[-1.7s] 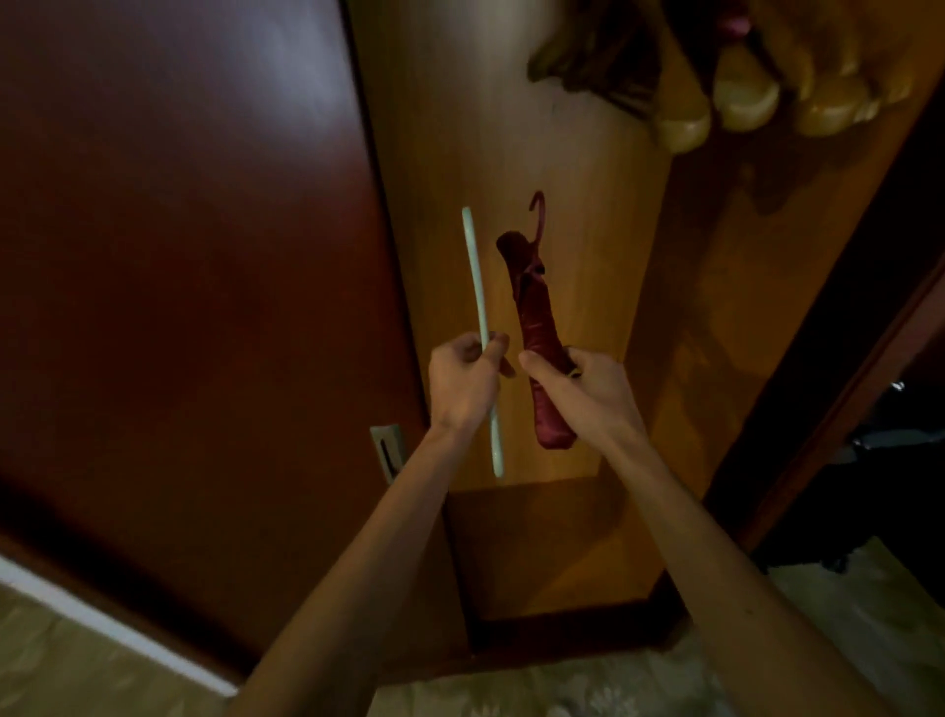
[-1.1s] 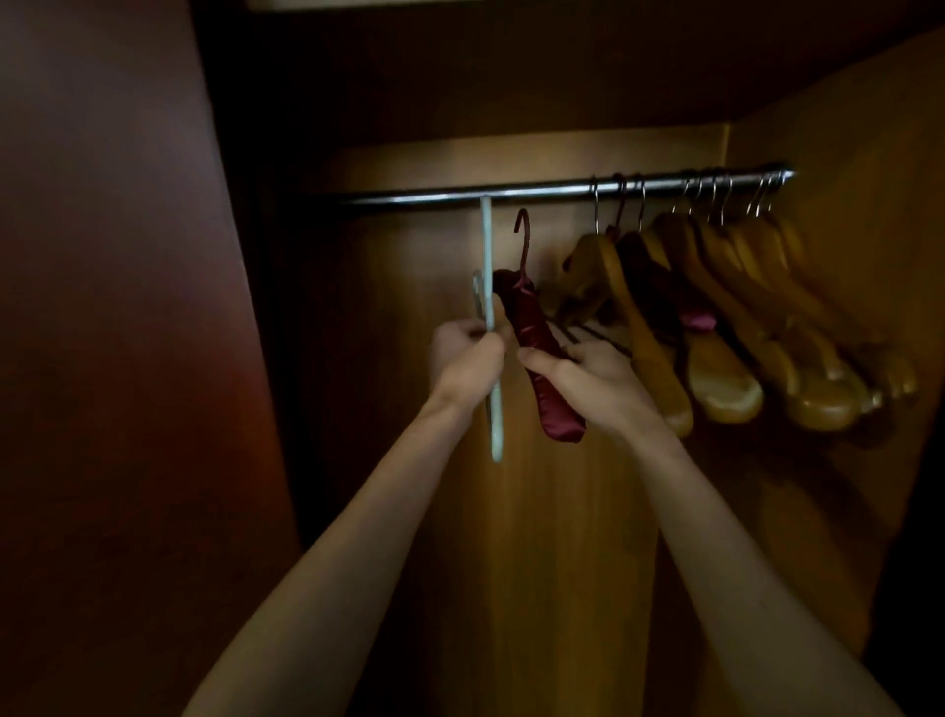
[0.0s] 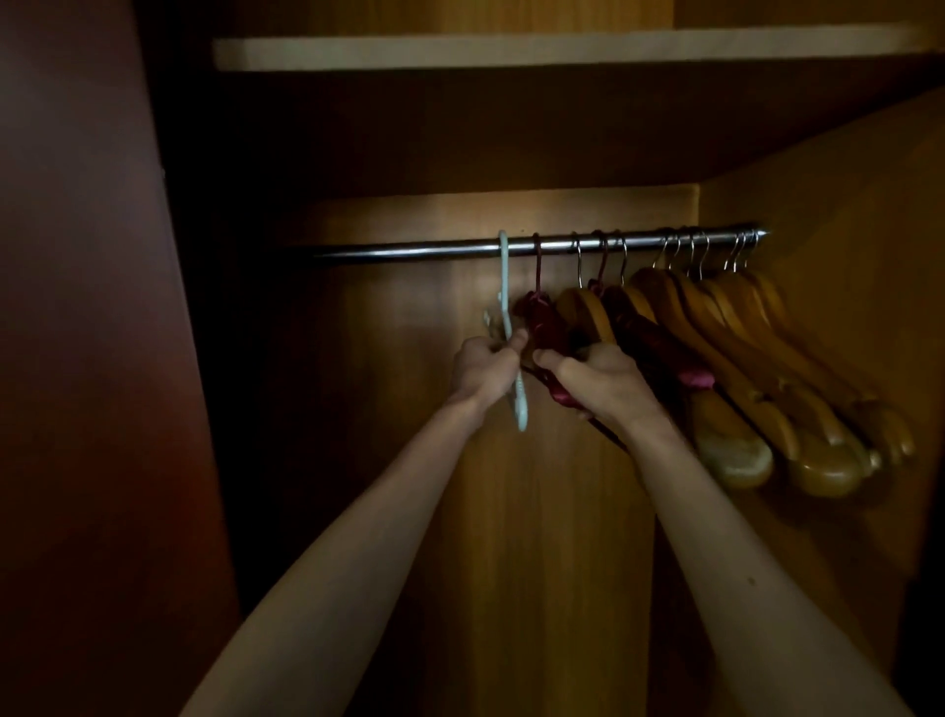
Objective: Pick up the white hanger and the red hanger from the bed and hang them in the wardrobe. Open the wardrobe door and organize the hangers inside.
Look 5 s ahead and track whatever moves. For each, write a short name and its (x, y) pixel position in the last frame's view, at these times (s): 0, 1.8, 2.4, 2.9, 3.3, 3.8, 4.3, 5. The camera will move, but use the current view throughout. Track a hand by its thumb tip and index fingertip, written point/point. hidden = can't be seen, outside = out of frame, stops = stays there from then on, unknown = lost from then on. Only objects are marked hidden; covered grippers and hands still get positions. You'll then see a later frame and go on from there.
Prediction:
white plastic hanger: (512, 337) hidden (529, 370) hidden hidden hidden hidden hidden
dark red sliding wardrobe door: (96, 370) hidden outside outside outside outside stops

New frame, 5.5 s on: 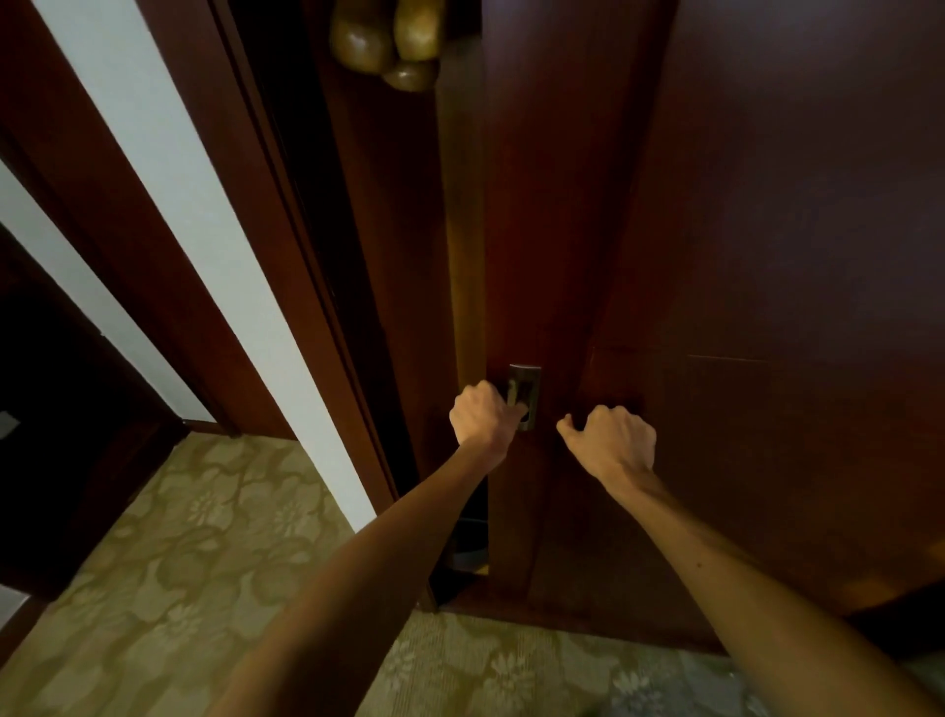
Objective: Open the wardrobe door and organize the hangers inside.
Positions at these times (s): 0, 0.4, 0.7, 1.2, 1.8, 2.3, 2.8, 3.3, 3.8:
dark red sliding wardrobe door: (546, 288) (637, 276) (714, 287) (831, 296) outside outside outside stops
left hand: (519, 405)/(498, 409) (581, 412)/(557, 416) (623, 415)/(601, 422) (704, 421)/(666, 424) (761, 426)/(752, 425) (775, 431)/(775, 427) (789, 295)/(777, 288) outside outside
right hand: (566, 413)/(590, 450) (636, 421)/(664, 460) (693, 424)/(722, 461) (765, 433)/(800, 475) (796, 438)/(841, 477) (805, 448)/(835, 471) (808, 329)/(820, 342) outside outside

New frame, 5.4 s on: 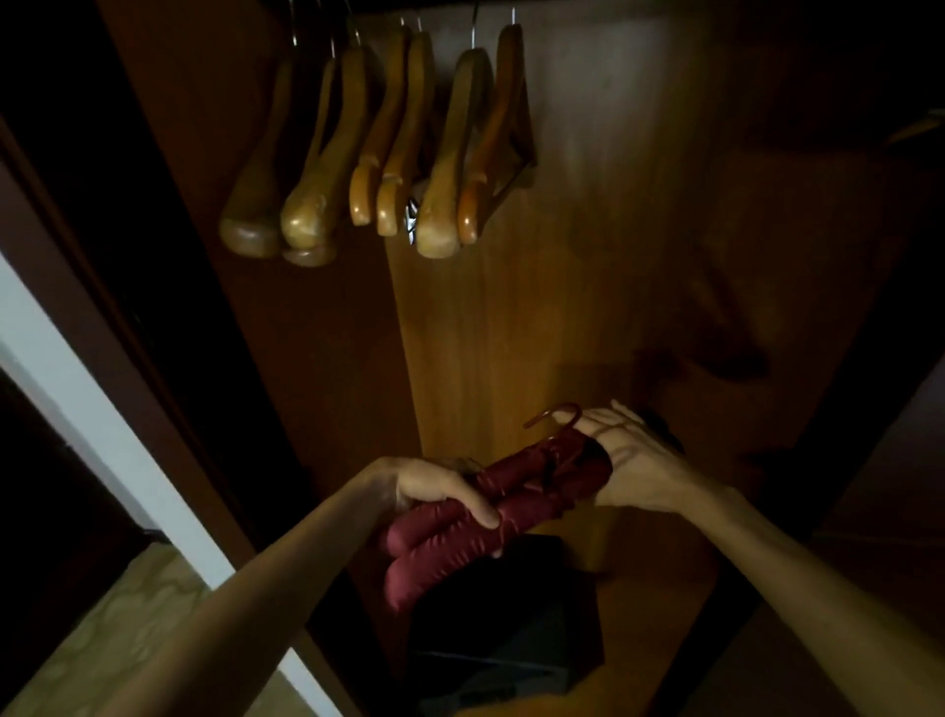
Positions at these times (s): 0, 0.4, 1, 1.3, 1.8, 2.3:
red padded satin hanger: (499, 525) (497, 525) (544, 502) (580, 469) (610, 229) (604, 71)
red padded satin hanger: (480, 491) (512, 490) (574, 481) (642, 462) (720, 223) (696, 32)
left hand: (495, 529)/(510, 532) (480, 513)/(494, 495) (574, 476)/(572, 496) (604, 431)/(583, 458) (649, 167)/(616, 190) (622, 23)/(607, 51)

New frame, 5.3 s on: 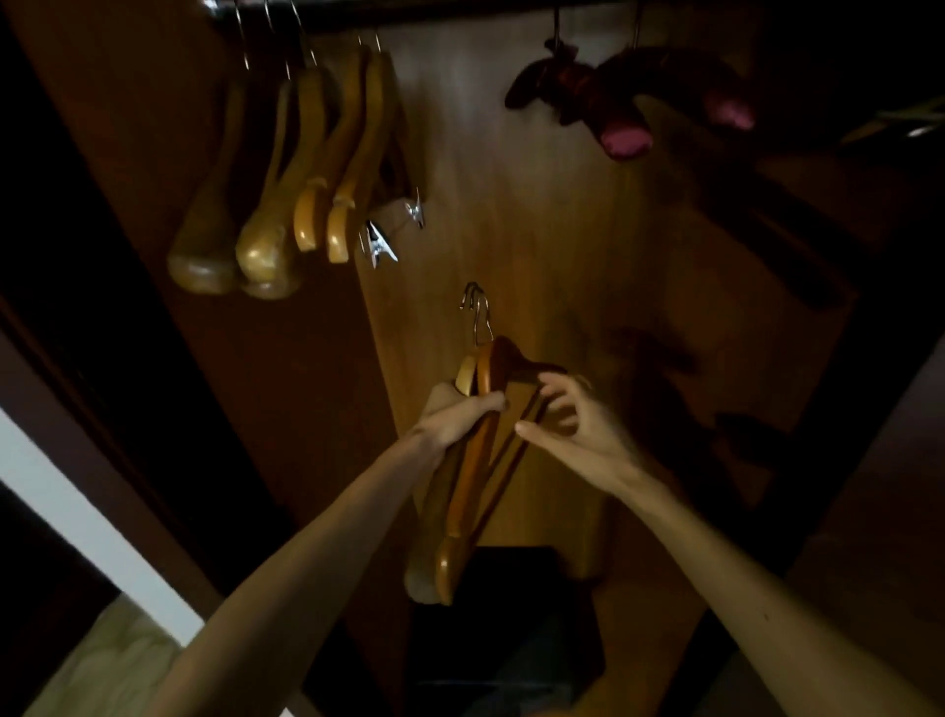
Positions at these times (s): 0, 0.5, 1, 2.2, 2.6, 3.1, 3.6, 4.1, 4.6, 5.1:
orange-brown wooden hanger: (484, 429) (509, 449) (533, 470) (473, 276) (464, 147) (469, 153) (490, 141) stops
thick pale wooden hanger: (442, 473) (523, 501) (610, 531) (572, 313) (532, 196) (541, 159) (537, 184) (588, 199) stops
wooden hanger with metal clips: (365, 155) (365, 155) (365, 155) (365, 155) (365, 155) (365, 155) (365, 155) (365, 155) (401, 116) (419, 142)
slim honey-colored wooden hanger: (331, 151) (331, 151) (331, 151) (331, 151) (331, 151) (331, 151) (331, 151) (331, 151) (377, 103) (395, 141)

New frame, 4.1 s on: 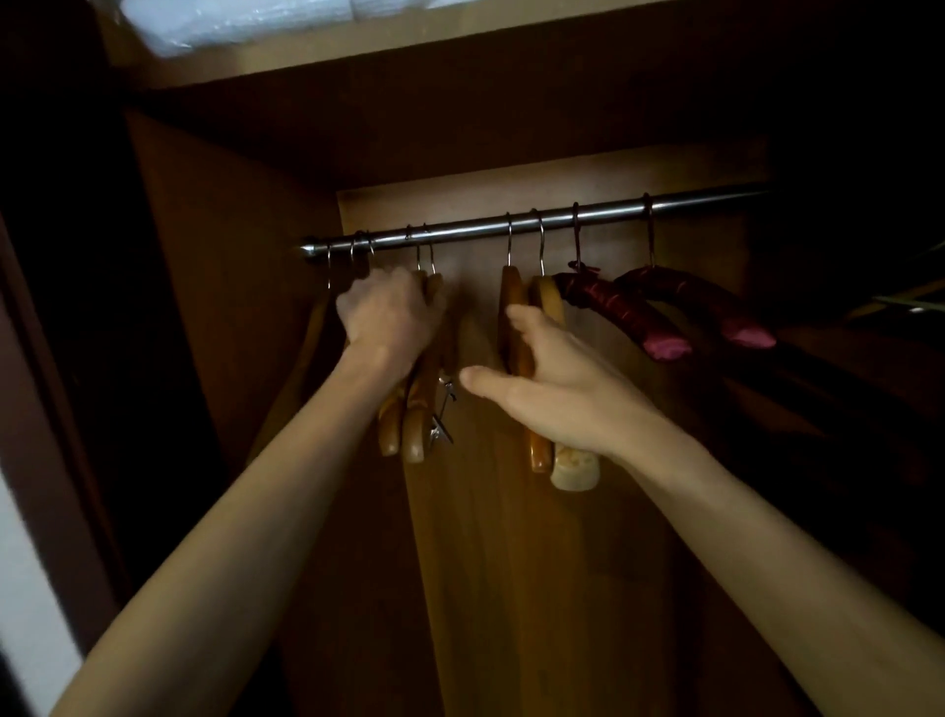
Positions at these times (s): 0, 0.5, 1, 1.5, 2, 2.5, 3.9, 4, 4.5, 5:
wooden hanger with metal clips: (425, 370) (442, 319) (451, 333) (503, 640) outside outside (447, 405) (444, 373) (437, 341) (444, 370)
slim honey-colored wooden hanger: (393, 407) (421, 311) (428, 333) (482, 656) (518, 707) outside (495, 414) (488, 388) (474, 347) (479, 361)
left hand: (444, 285)/(401, 291) (477, 325)/(454, 345) (487, 321)/(466, 334) (515, 565)/(506, 580) outside outside/(511, 697) (443, 335)/(451, 366) (441, 310)/(451, 343) (439, 291)/(434, 309) (441, 305)/(446, 330)
right hand: (457, 365)/(502, 293) (408, 432)/(460, 362) (443, 383)/(461, 356) (490, 703)/(509, 632) outside/(601, 667) outside (454, 376)/(456, 392) (448, 346)/(453, 373) (442, 314)/(444, 330) (446, 333)/(451, 353)

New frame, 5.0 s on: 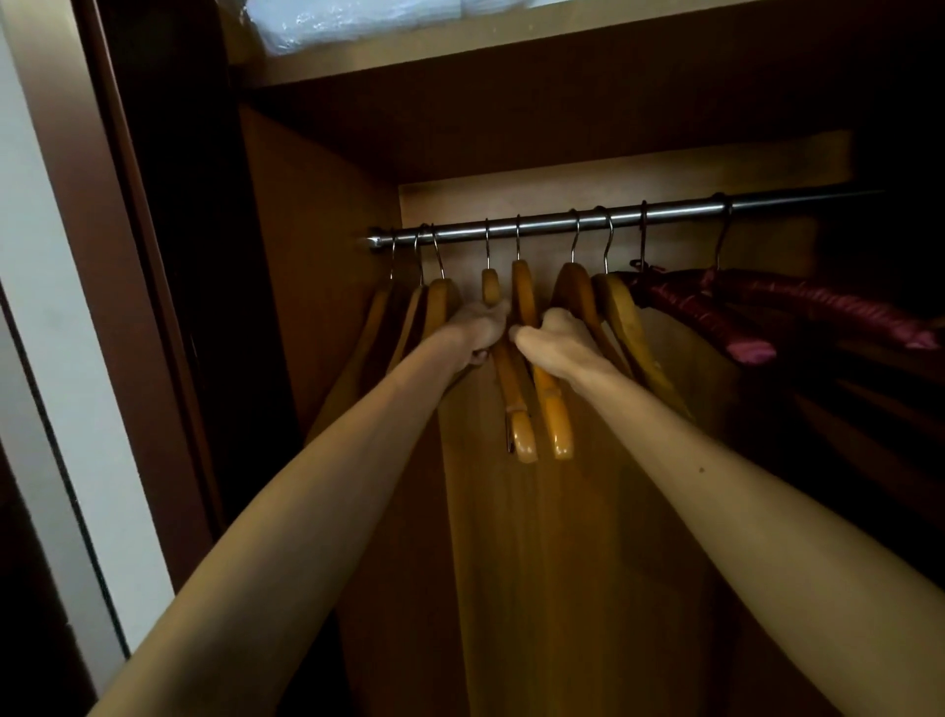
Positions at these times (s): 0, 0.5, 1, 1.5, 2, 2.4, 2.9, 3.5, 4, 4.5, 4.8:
dark red sliding wardrobe door: hidden hidden hidden outside outside outside (911, 667) (833, 706) (796, 692) (702, 708) outside
wooden hanger with metal clips: (503, 362) (500, 347) (509, 382) (509, 382) (509, 382) (509, 382) (509, 382) (509, 382) (509, 382) hidden hidden
left hand: (504, 298)/(507, 323) (514, 338)/(511, 322) (783, 610)/(796, 602) outside outside outside outside/(823, 714) outside outside outside outside
right hand: (511, 325)/(514, 346) (536, 395)/(544, 370) (778, 668)/(757, 673) outside outside outside outside outside outside outside outside

